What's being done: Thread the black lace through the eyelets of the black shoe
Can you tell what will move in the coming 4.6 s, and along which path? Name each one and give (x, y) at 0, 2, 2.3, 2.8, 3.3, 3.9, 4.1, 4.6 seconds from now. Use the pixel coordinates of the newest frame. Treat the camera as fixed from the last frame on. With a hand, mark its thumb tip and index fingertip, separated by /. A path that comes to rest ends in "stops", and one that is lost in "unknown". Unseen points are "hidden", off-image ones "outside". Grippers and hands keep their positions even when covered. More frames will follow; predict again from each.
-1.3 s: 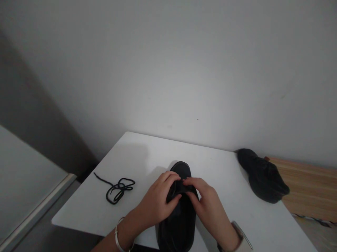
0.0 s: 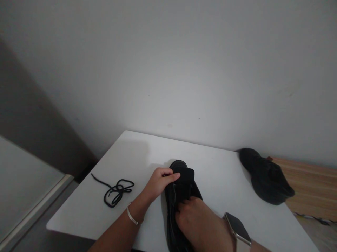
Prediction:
black shoe: (182, 195) hidden (184, 197) (184, 202) (183, 196) (170, 194) (144, 159) hidden
gray insole: hidden (111, 184) (98, 195) (106, 191) stops
right hand: (184, 220)/(180, 223) (97, 232)/(90, 216) outside/(75, 216) outside (224, 218)/(219, 214) (216, 214)/(210, 212) stops

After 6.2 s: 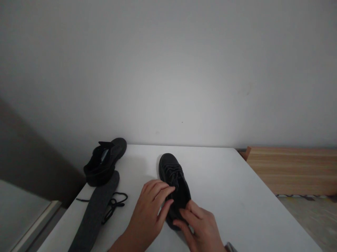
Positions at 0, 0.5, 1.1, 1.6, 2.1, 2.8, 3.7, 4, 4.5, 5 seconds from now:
left hand: (167, 199)/(175, 190) (164, 186)/(172, 184) (168, 180)/(173, 180) (169, 180)/(173, 179) (169, 180)/(173, 180) (170, 181)/(174, 180) (162, 177)/(161, 185) (160, 169)/(161, 179) (169, 182)/(166, 183) (165, 179)/(163, 179)
right hand: (178, 218)/(178, 219) (165, 220)/(172, 222) (183, 180)/(181, 177) (180, 192)/(179, 183) (179, 187)/(177, 182) (179, 180)/(178, 181) (185, 173)/(182, 177) (179, 179)/(179, 179) (178, 178)/(178, 180) (180, 178)/(181, 178)

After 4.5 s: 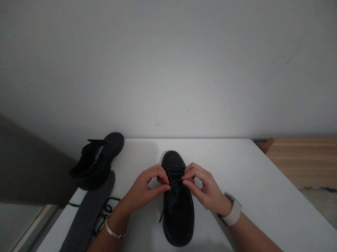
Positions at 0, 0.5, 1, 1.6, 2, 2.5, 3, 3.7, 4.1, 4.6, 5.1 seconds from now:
left hand: (172, 186)/(168, 187) (167, 181)/(164, 181) (167, 180)/(163, 183) (168, 181)/(162, 185) (168, 181)/(163, 184) (167, 179)/(163, 183) (150, 177)/(158, 192) (167, 178)/(166, 178) (164, 175)/(162, 179) (163, 173)/(160, 178) (163, 173)/(160, 178)
right hand: (184, 181)/(184, 183) (187, 180)/(188, 180) (188, 178)/(190, 182) (188, 180)/(190, 184) (187, 179)/(191, 182) (189, 177)/(190, 182) (210, 175)/(204, 190) (187, 177)/(184, 178) (189, 174)/(188, 177) (190, 174)/(190, 177) (191, 171)/(194, 177)

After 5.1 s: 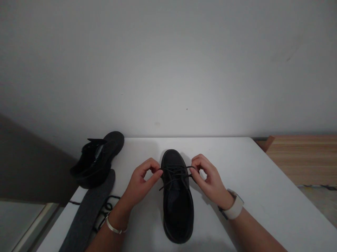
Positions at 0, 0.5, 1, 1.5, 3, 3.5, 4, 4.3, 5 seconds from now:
left hand: (162, 171)/(159, 175) (150, 165)/(148, 172) (130, 159)/(133, 185) (163, 167)/(162, 168) (161, 169)/(159, 173) (160, 168)/(158, 172) (160, 169)/(158, 171) (158, 165)/(155, 169) (137, 157)/(137, 156)
right hand: (190, 169)/(193, 175) (203, 159)/(202, 166) (226, 164)/(214, 179) (186, 168)/(186, 170) (188, 170)/(190, 173) (190, 167)/(192, 171) (189, 167)/(190, 170) (192, 165)/(193, 168) (206, 158)/(206, 161)

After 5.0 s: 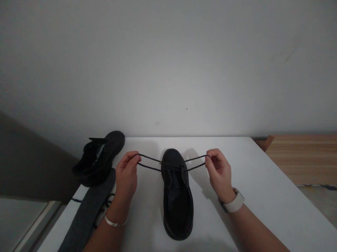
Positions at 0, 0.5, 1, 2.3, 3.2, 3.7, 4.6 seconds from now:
left hand: (139, 156)/(138, 155) (117, 154)/(127, 173) (155, 160)/(154, 169) (165, 166)/(167, 165) (163, 165)/(165, 164) (163, 166)/(165, 168) (149, 160)/(148, 162)
right hand: (207, 156)/(207, 160) (227, 156)/(218, 168) (189, 170)/(187, 172) (187, 165)/(185, 165) (187, 166)/(185, 169) (190, 166)/(189, 166) (205, 159)/(204, 159)

